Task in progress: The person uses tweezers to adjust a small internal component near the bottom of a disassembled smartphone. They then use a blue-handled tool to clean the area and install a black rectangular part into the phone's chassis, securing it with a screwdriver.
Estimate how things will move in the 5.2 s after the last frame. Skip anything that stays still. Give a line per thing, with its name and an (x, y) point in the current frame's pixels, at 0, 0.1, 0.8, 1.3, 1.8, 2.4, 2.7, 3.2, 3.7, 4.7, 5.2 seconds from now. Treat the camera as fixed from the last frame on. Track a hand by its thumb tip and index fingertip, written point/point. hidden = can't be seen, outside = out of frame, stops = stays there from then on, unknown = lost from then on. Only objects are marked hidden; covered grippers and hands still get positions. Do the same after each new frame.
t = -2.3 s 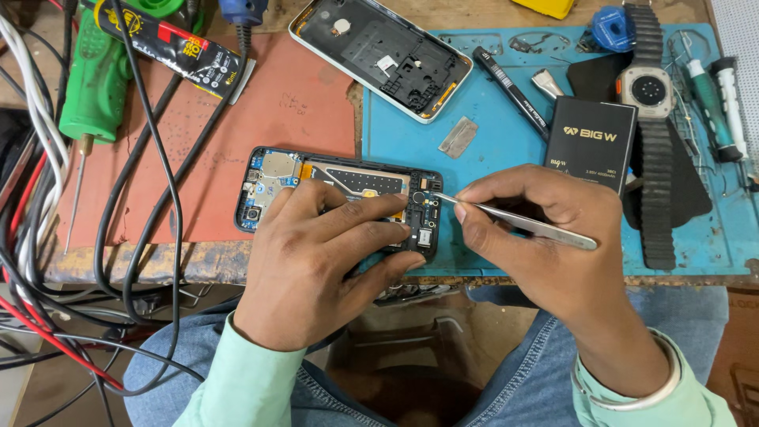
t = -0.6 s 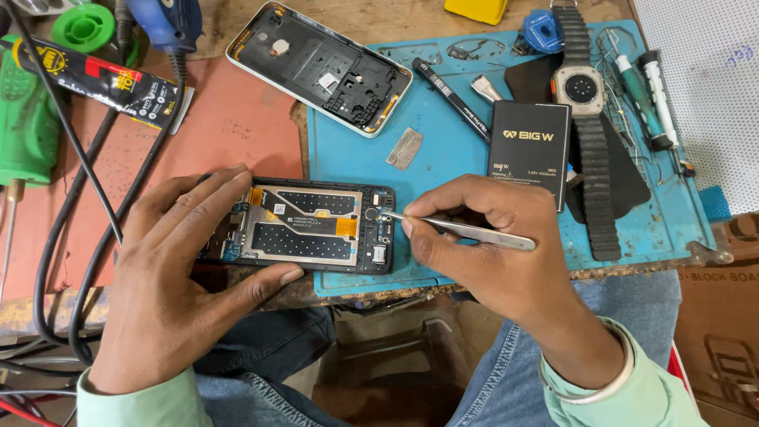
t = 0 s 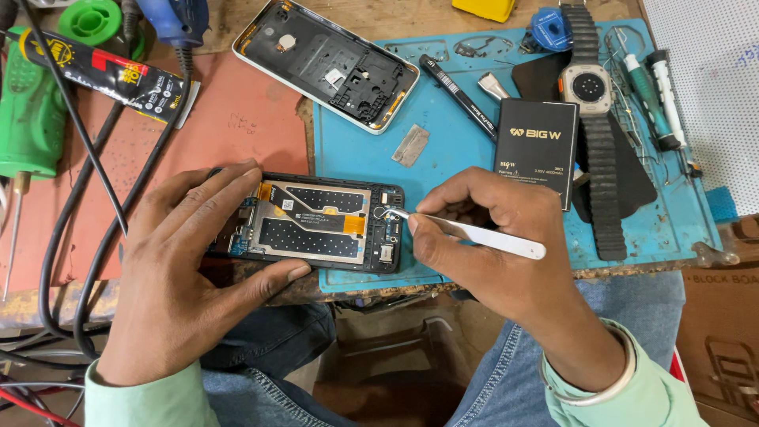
curved metal tweezers: (468, 232) (483, 231) (486, 251) (485, 236) (487, 257) (491, 231) (473, 262) (503, 195) (502, 189) (494, 199) (495, 203)
left hand: (297, 273)/(253, 172) (297, 282)/(251, 182) (311, 301)/(265, 201) (308, 282)/(259, 180) outside outside/(10, 261) outside (353, 303)/(313, 252) (424, 285)/(387, 203) outside outside
right hand: (411, 229)/(426, 214) (426, 225)/(427, 208) (439, 254)/(445, 229) (435, 252)/(440, 223) (436, 269)/(442, 244) (445, 254)/(452, 227) (424, 278)/(432, 249) (452, 204)/(458, 181) (451, 200)/(458, 176) (442, 209)/(450, 188) (444, 213)/(452, 191)

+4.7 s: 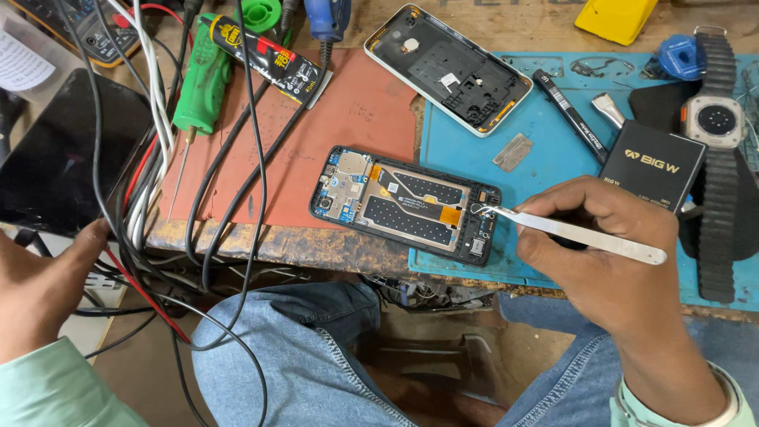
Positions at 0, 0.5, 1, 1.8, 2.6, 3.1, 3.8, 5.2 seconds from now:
curved metal tweezers: (574, 232) (575, 236) (571, 243) stops
black glossy-screen smartphone: (74, 154) (68, 155) (82, 180) stops
left hand: (101, 229)/(40, 231) (105, 233)/(11, 187) (102, 237)/(30, 194) (464, 298)/(479, 250) (459, 294)/(479, 252) (457, 295)/(481, 251) stops
right hand: (517, 233)/(529, 214) (518, 237)/(531, 217) (515, 244)/(527, 227) (511, 243)/(522, 221) (512, 242)/(524, 219) (510, 244)/(524, 222) stops

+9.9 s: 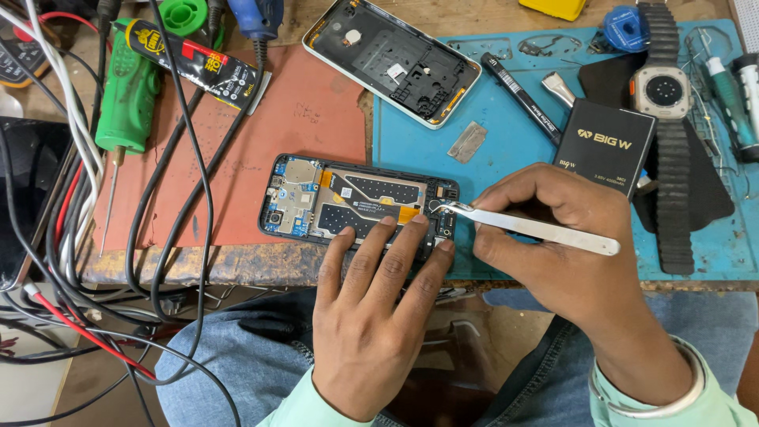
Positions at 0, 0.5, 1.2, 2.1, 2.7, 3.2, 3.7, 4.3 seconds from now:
right hand: (475, 229)/(484, 208) (478, 220)/(489, 199) (491, 211)/(494, 206) (481, 223)/(485, 208) stops

